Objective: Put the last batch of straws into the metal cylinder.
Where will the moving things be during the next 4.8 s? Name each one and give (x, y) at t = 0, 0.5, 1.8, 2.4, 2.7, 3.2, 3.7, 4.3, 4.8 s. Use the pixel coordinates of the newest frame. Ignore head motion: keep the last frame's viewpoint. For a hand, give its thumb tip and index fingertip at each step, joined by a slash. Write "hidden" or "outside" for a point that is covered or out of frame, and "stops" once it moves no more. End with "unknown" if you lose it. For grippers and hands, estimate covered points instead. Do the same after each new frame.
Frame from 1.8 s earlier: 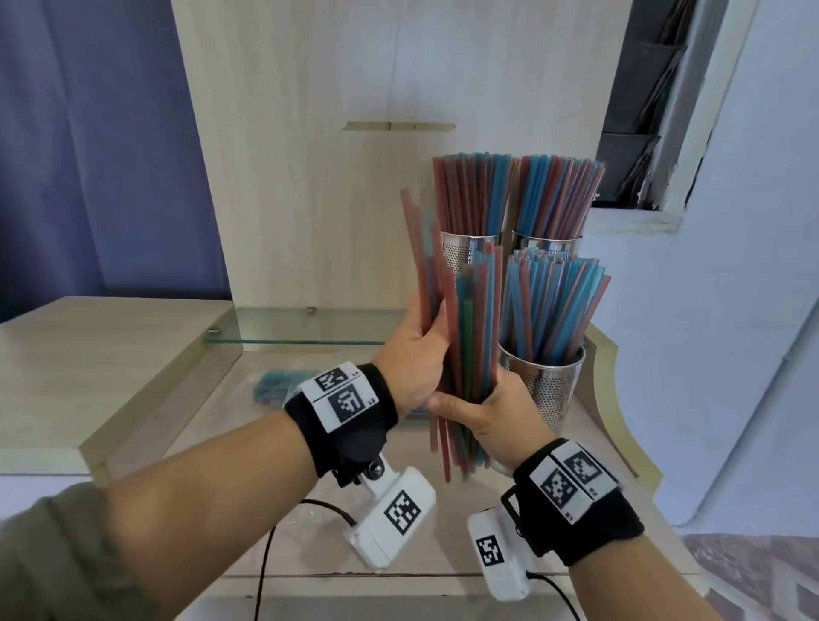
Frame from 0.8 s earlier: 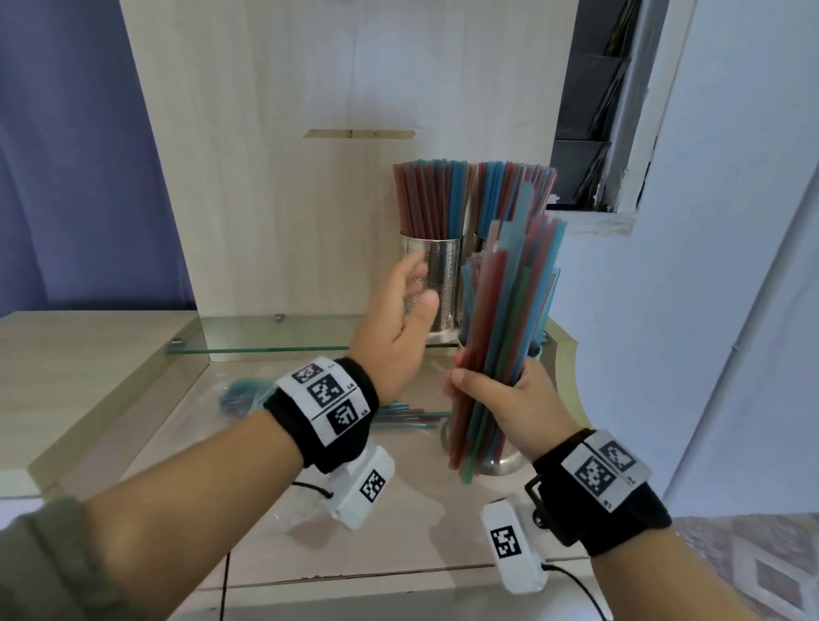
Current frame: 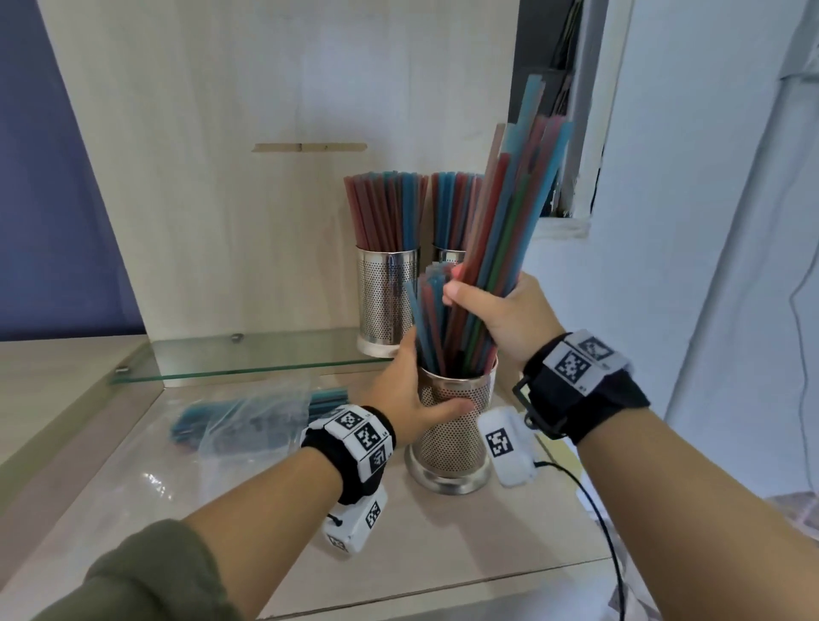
bundle of red, blue and green straws: (502, 237) (468, 271) (463, 296) (452, 320) (448, 330) (454, 331) hidden hidden hidden
left hand: (475, 401)/(434, 320) (470, 409)/(418, 320) (465, 411)/(415, 320) (460, 412)/(412, 320) (463, 415)/(412, 322) (463, 416)/(416, 328) (350, 373)/(336, 336) (333, 448)/(328, 409) (325, 441)/(321, 420)
right hand: (447, 285)/(451, 278) (433, 306)/(439, 293) (480, 290)/(516, 234) (440, 264)/(443, 234) (422, 235)/(433, 164) (463, 303)/(488, 226) (421, 418)/(461, 336) (439, 417)/(478, 343) (444, 416)/(480, 340)

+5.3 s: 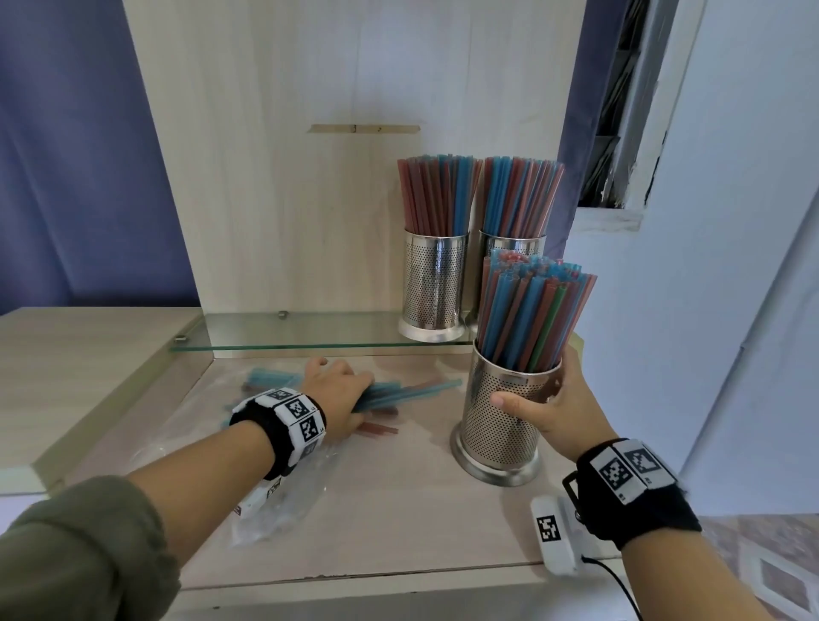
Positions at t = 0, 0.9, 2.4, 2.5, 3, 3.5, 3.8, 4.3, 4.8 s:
bundle of blue and red straws: (348, 388) (345, 277) (472, 353) (469, 354) (488, 358) (456, 360) (449, 344) (403, 333) (418, 348)
small bunch of red and blue straws: hidden (322, 404) (322, 404) (322, 404) (329, 399) (359, 309) (351, 289) (393, 323) hidden
perforated metal cylinder: (504, 419) (500, 417) (517, 407) stops
left hand: (371, 407)/(369, 386) (373, 258)/(376, 241) (370, 434)/(375, 383) (374, 437)/(370, 392) (390, 409)/(383, 389) (392, 279)/(397, 292) (381, 226)/(404, 242) (417, 251)/(433, 255) (437, 249)/(427, 145)
right hand: (490, 397)/(533, 325) (490, 399)/(524, 326) (435, 378)/(445, 387) (434, 381)/(445, 392) (445, 381)/(455, 394) (422, 390)/(437, 399) (409, 380)/(424, 369) (368, 381)/(403, 354) (388, 395)/(394, 385)

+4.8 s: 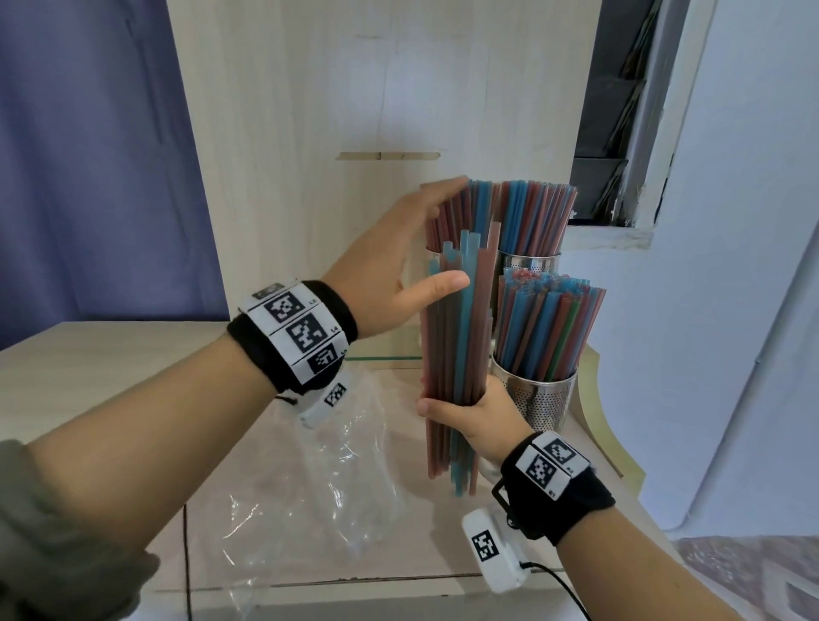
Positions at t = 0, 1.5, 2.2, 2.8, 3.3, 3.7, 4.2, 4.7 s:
bundle of blue and red straws: (457, 359) (486, 396) (730, 253) (639, 253) (639, 262) (605, 266) (591, 274) (571, 272)
perforated metal cylinder: (534, 412) (534, 412) (538, 430) (528, 441) (525, 439) (525, 438) (526, 440) (515, 441)
left hand: (471, 269)/(462, 177) (462, 322)/(468, 277) (565, 403)/(506, 297) (547, 412)/(489, 301) (541, 412)/(487, 301) (547, 413)/(488, 303) (555, 417)/(489, 302) (547, 410)/(484, 300)
right hand: (418, 404)/(424, 395) (451, 405)/(459, 392) (645, 260)/(656, 245) (574, 258)/(581, 250) (567, 276)/(577, 270) (551, 276)/(561, 268) (545, 275)/(559, 268) (540, 264)/(566, 262)

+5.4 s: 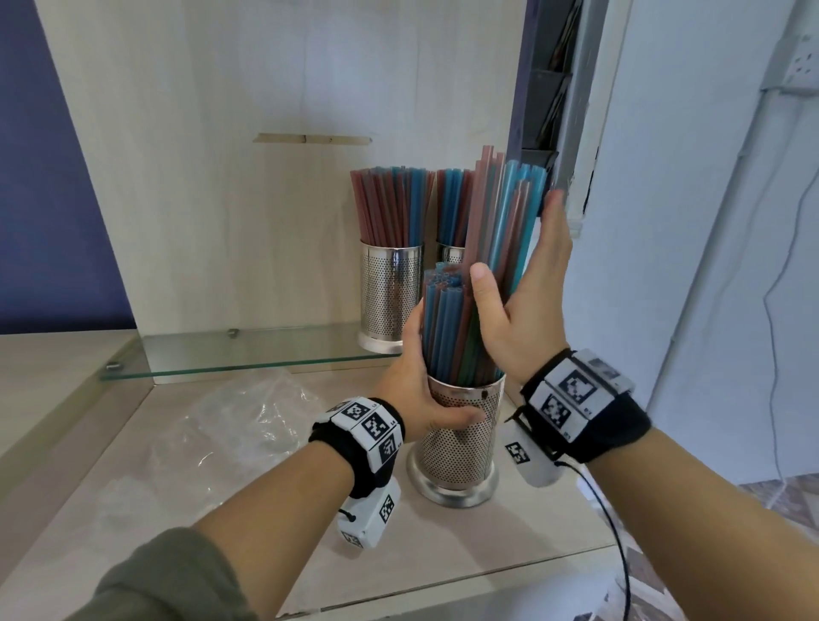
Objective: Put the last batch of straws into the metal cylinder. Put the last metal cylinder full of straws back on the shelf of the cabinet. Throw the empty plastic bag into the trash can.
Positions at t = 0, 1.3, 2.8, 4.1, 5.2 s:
bundle of blue and red straws: (496, 269) (484, 332) hidden hidden hidden
perforated metal cylinder: (458, 440) (458, 439) (325, 292) (306, 302) (306, 302)
clear plastic bag: (230, 433) (230, 433) (252, 485) (429, 434) outside
left hand: (484, 413)/(422, 297) (483, 414)/(424, 298) (253, 535)/(264, 445) (434, 448)/(432, 378) (640, 572)/(605, 511)
right hand: (482, 260)/(553, 198) (475, 303)/(456, 253) (280, 261)/(349, 217) (404, 480)/(431, 361) outside

